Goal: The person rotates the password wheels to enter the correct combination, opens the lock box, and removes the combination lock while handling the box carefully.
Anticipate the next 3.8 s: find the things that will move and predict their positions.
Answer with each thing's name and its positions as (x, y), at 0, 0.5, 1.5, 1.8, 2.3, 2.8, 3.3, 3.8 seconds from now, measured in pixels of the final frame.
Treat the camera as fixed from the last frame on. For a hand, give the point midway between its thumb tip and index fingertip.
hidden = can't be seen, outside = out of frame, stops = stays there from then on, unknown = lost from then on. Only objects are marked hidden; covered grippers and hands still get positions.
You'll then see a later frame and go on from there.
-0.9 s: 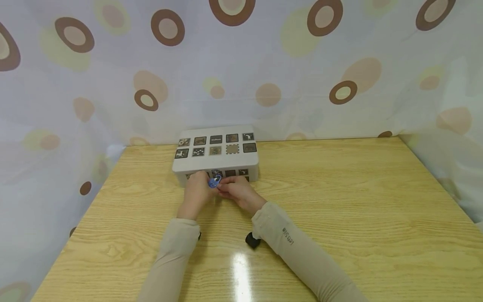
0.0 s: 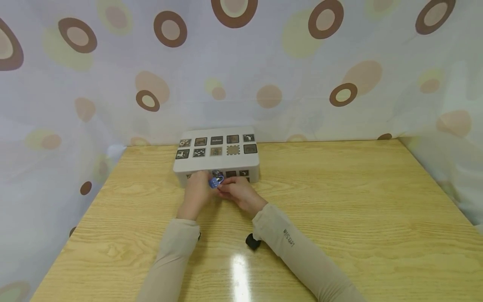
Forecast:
blue combination padlock: (217, 180) (217, 181) (238, 182) (246, 185) (263, 188) (276, 186) (279, 189) (280, 189)
left hand: (222, 186) (222, 187) (239, 181) (248, 183) (263, 187) (278, 186) (282, 189) (281, 189)
right hand: (226, 185) (227, 185) (248, 183) (257, 184) (273, 184) (285, 182) (288, 184) (289, 186)

